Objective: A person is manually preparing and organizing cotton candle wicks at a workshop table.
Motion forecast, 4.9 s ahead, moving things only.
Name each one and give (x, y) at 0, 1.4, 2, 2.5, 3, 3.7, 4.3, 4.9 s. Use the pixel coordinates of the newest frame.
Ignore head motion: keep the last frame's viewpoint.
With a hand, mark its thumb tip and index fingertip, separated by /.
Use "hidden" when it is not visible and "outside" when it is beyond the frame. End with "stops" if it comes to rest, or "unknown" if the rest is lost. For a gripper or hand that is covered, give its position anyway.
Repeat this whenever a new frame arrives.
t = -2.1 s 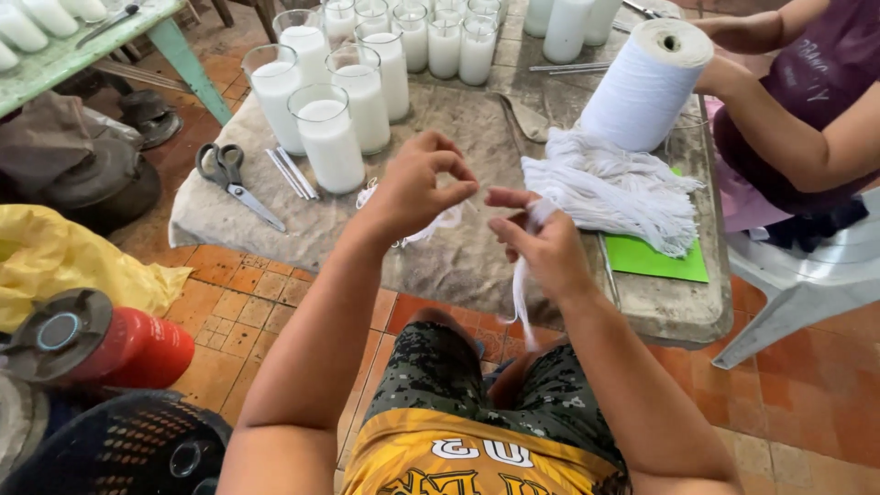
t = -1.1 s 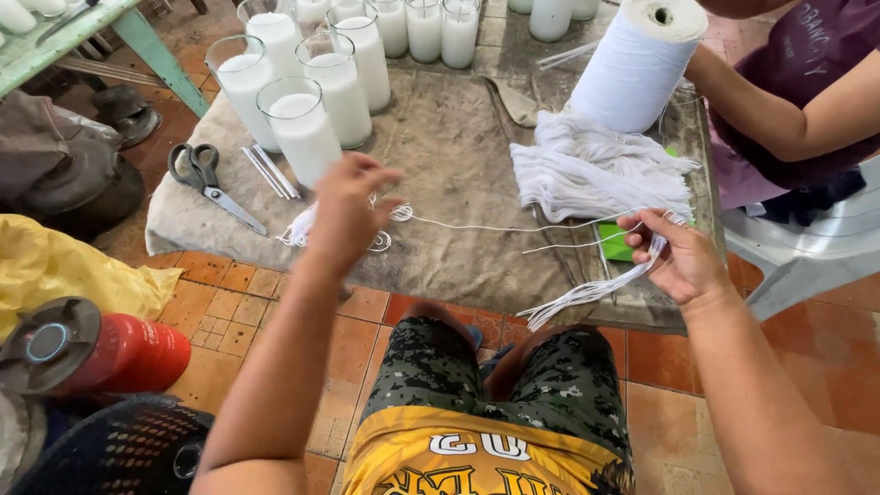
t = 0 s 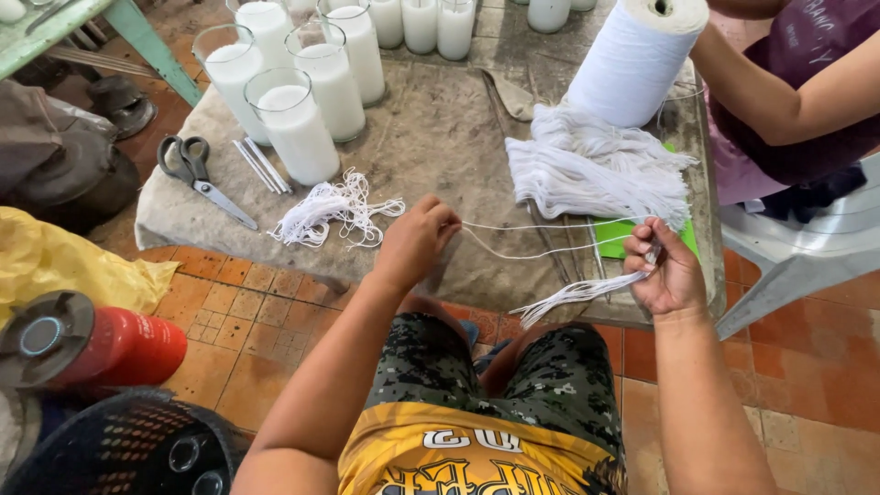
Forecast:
bundle of white cotton wicks: (633, 276) (571, 266) (555, 268) (559, 276) (514, 304) (604, 266) (565, 268) (585, 270)
left hand: (460, 232)/(453, 229) (520, 252)/(519, 245) (503, 246)/(500, 238) (508, 258)/(508, 252) (511, 264)/(509, 254) (390, 249)/(380, 247) (394, 176)/(392, 181) (533, 266)/(532, 251)
right hand: (657, 223)/(647, 220) (533, 246)/(534, 249) (517, 257)/(517, 254) (517, 262)/(522, 256) (488, 335)/(495, 330) (574, 257)/(578, 200) (542, 234)/(541, 239) (585, 203)/(581, 211)

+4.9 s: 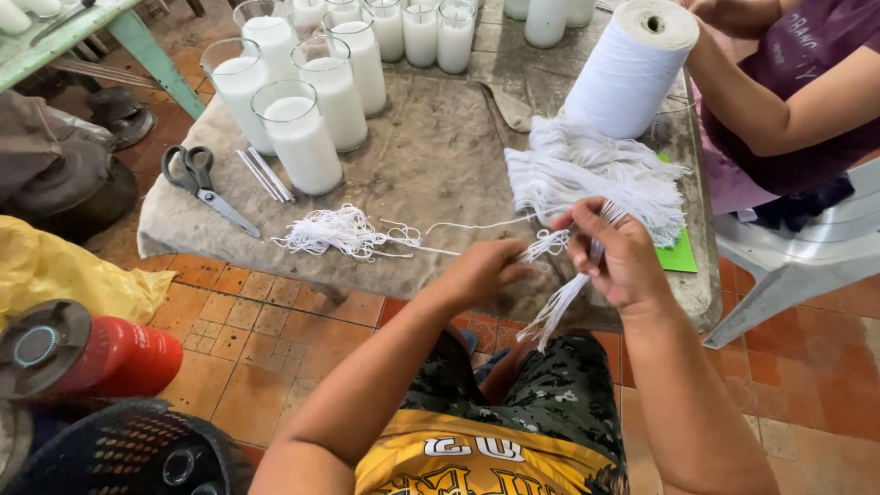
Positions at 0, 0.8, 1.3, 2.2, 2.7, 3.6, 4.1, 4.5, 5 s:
bundle of white cotton wicks: (583, 275) (635, 287) (633, 288) (599, 268) (562, 270) (575, 268) (538, 299) (713, 268) (513, 255)
left hand: (532, 271)/(531, 257) (425, 240)/(427, 233) (455, 240)/(449, 236) (528, 236)/(540, 212) (543, 265)/(539, 256) (523, 252)/(521, 248) (535, 262)/(536, 255) (405, 211)/(405, 212) (491, 210)/(477, 204)
right hand: (583, 209)/(579, 217) (639, 230)/(635, 232) (638, 231)/(634, 232) (544, 247)/(581, 195) (547, 247)/(539, 246) (531, 255)/(536, 250) (602, 259)/(592, 268) (782, 223)/(817, 156) (493, 240)/(484, 202)

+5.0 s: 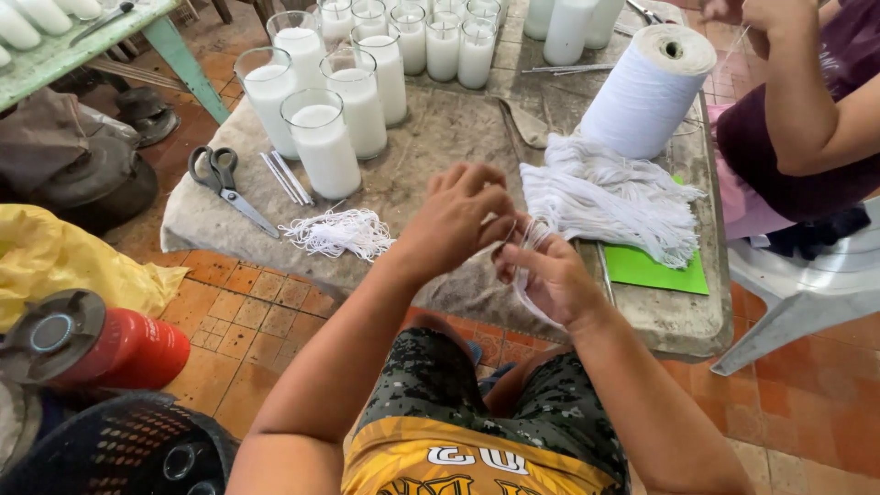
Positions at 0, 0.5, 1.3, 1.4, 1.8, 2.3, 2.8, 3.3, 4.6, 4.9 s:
bundle of white cotton wicks: (527, 268) (578, 288) (634, 302) (638, 303) (637, 302) (641, 300) (641, 301) (681, 288) (567, 285) (569, 288)
left hand: (508, 223)/(493, 216) (416, 207)/(407, 209) (222, 169)/(227, 172) (173, 166)/(185, 168) (242, 129)/(239, 133) (458, 237)/(457, 233) (474, 242)/(468, 237) (459, 236)/(454, 230) (529, 258)/(527, 248) (533, 271)/(531, 266)
right hand: (507, 253)/(501, 215) (574, 253)/(570, 256) (628, 258)/(631, 261) (633, 255)/(638, 258) (642, 250)/(641, 254) (640, 251)/(636, 254) (639, 251)/(633, 254) (697, 239)/(696, 242) (543, 267)/(541, 265) (544, 261)/(545, 257)

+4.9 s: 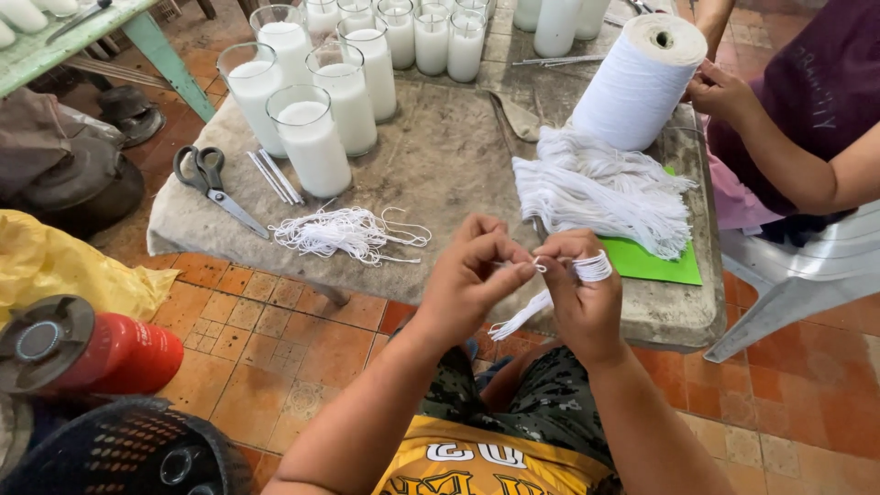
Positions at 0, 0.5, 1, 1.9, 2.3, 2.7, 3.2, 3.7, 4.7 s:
bundle of white cotton wicks: (564, 282) (568, 280) (541, 301) (529, 279) (546, 276) (580, 278) (627, 295) (625, 300) (586, 272)
left hand: (527, 265)/(525, 260) (524, 262)/(520, 252) (536, 272)/(537, 264) (520, 226)/(519, 223) (516, 226)/(521, 212) (466, 206)/(460, 202) (446, 236)/(445, 229) (449, 235)/(446, 231) (550, 268)/(549, 241)
right hand: (538, 255)/(539, 251) (560, 254)/(555, 263) (535, 326)/(534, 316) (524, 244)/(519, 230) (525, 237)/(525, 239) (583, 219)/(579, 224) (639, 243)/(635, 246) (630, 246)/(625, 251) (540, 252)/(541, 253)

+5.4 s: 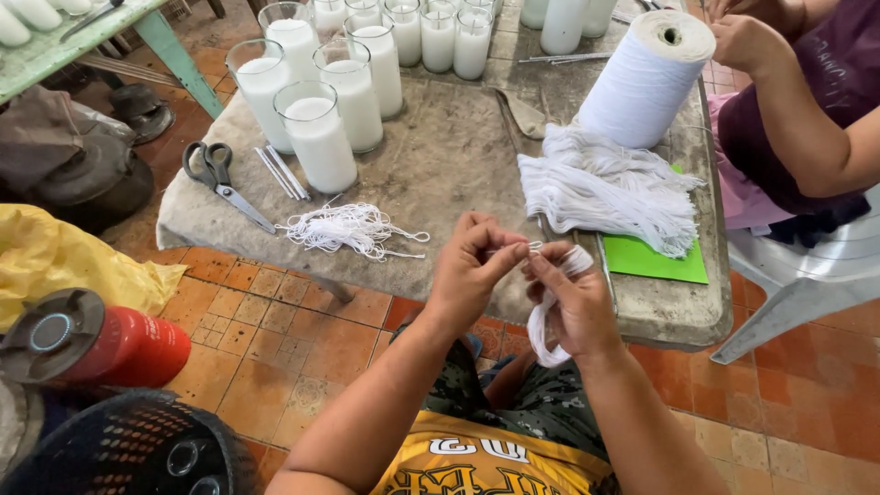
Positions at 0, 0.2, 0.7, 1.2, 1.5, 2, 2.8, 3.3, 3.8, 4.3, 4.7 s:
bundle of white cotton wicks: (553, 292) (567, 283) (575, 284) (537, 309) (699, 313) (643, 300) (604, 286) (622, 294) (635, 300) stops
left hand: (528, 252)/(527, 246) (526, 254)/(527, 248) (535, 262)/(532, 257) (542, 271)/(539, 261) (434, 224)/(439, 220) (421, 198)/(414, 197) (440, 230)/(427, 246) (457, 243)/(452, 229) (485, 281)/(475, 275) (464, 229)/(455, 228) (465, 222)/(452, 219)
right hand: (535, 262)/(533, 259) (541, 259)/(541, 257) (547, 260)/(548, 263) (534, 325)/(530, 318) (787, 272)/(831, 213) (646, 270)/(661, 201) (605, 230)/(600, 237) (634, 248)/(626, 252) (662, 247)/(652, 250) (659, 245)/(648, 247) (666, 245)/(656, 245)

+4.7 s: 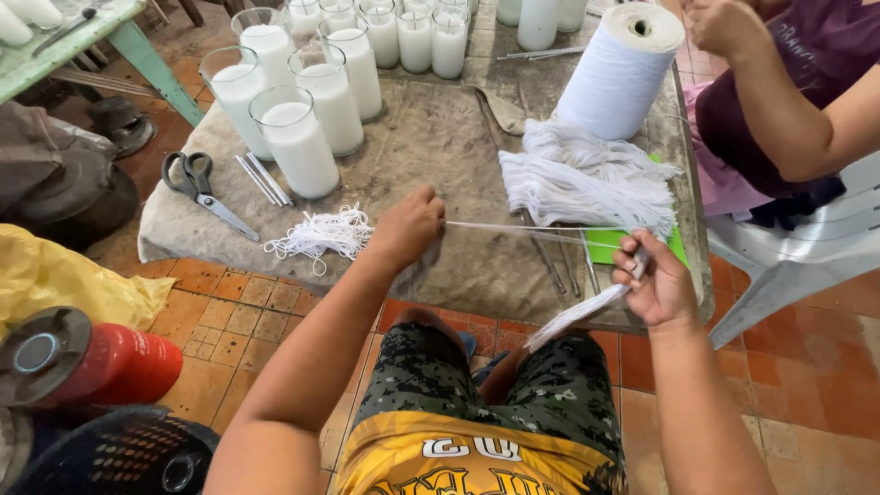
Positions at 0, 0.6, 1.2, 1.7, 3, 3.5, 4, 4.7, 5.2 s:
bundle of white cotton wicks: (619, 289) (565, 269) (531, 286) (543, 273) (517, 291) (682, 278) (576, 281) (540, 284) (484, 267)
left hand: (448, 223)/(434, 221) (527, 246)/(533, 223) (530, 278)/(527, 268) (507, 243)/(504, 234) (520, 248)/(517, 236) (351, 250)/(353, 251) (355, 256)/(346, 255) (328, 256)/(325, 252) (451, 217)/(442, 213)
right hand: (644, 237)/(635, 238) (526, 256)/(533, 253) (528, 257)/(508, 257) (519, 249)/(519, 247) (507, 299)/(502, 285) (774, 224)/(792, 172) (564, 248)/(560, 201) (521, 267)/(511, 242) (458, 238)/(450, 202)

